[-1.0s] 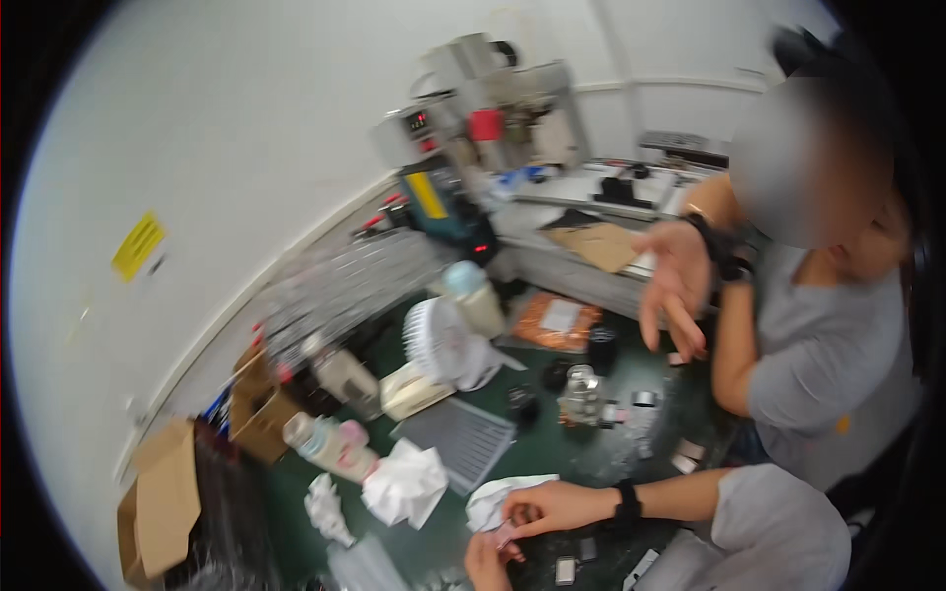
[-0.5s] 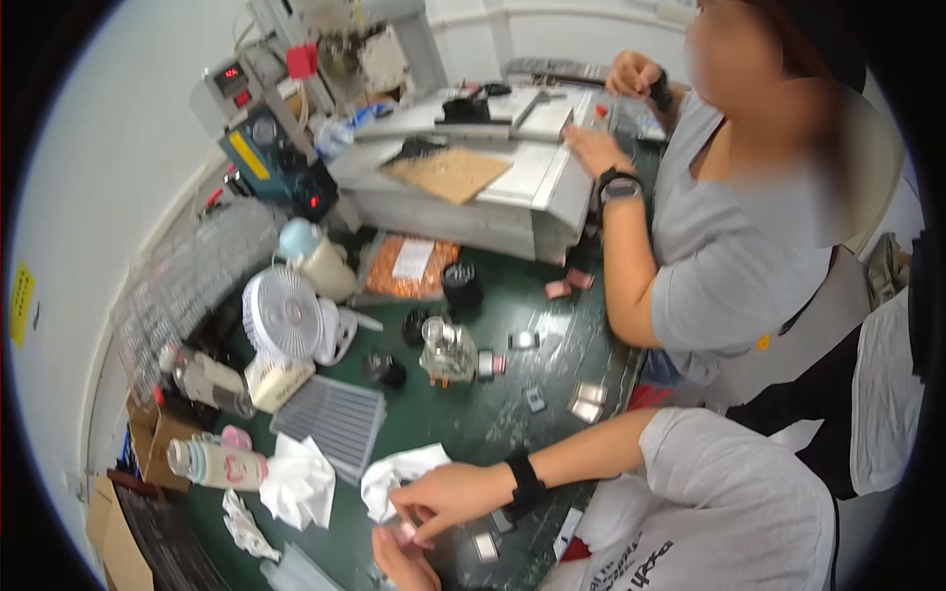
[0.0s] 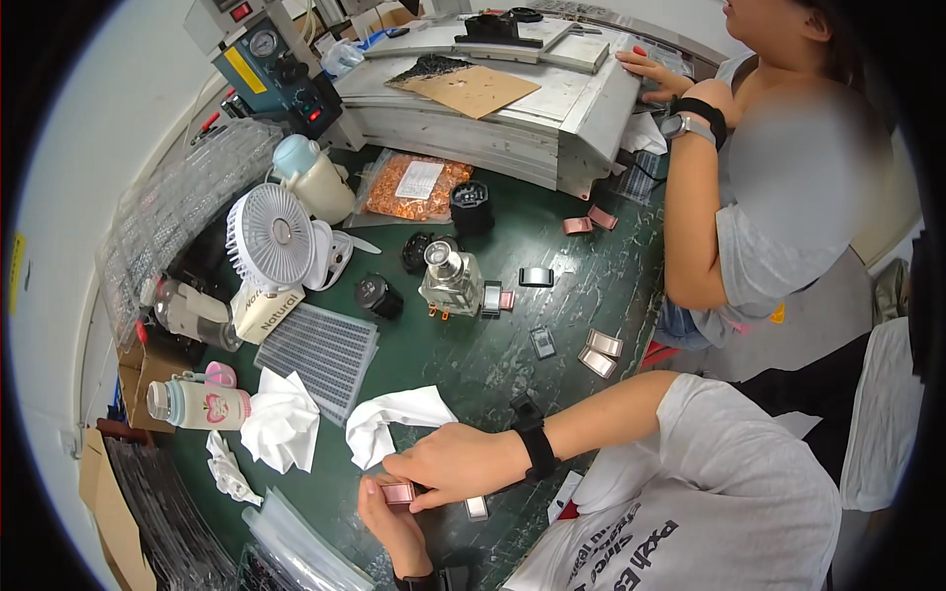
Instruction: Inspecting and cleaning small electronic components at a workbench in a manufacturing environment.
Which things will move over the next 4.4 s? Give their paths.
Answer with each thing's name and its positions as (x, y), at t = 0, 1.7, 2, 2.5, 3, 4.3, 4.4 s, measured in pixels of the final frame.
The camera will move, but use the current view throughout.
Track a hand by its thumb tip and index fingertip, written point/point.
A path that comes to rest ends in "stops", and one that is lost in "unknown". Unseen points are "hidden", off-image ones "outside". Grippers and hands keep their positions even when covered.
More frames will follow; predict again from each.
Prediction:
pink metallic casing: (398, 492) (412, 477) stops
dark grey casing: (542, 343) (542, 343) (533, 326) (442, 478) (439, 494) (447, 472) (448, 471)
small black plastic insert: hidden (562, 336) (537, 373) (455, 479) (462, 495) (463, 464) (465, 464)
left hand: (365, 480)/(390, 488) (385, 470)/(367, 455) (384, 467)/(370, 451) (450, 506)/(433, 457) (448, 508)/(437, 474) (449, 477)/(449, 466) (451, 477)/(450, 465)
right hand: (416, 502)/(413, 472) (552, 353)/(557, 296) (538, 340)/(543, 287) (472, 488)/(436, 413) (478, 512)/(435, 428) (482, 483)/(451, 449) (482, 482)/(451, 447)

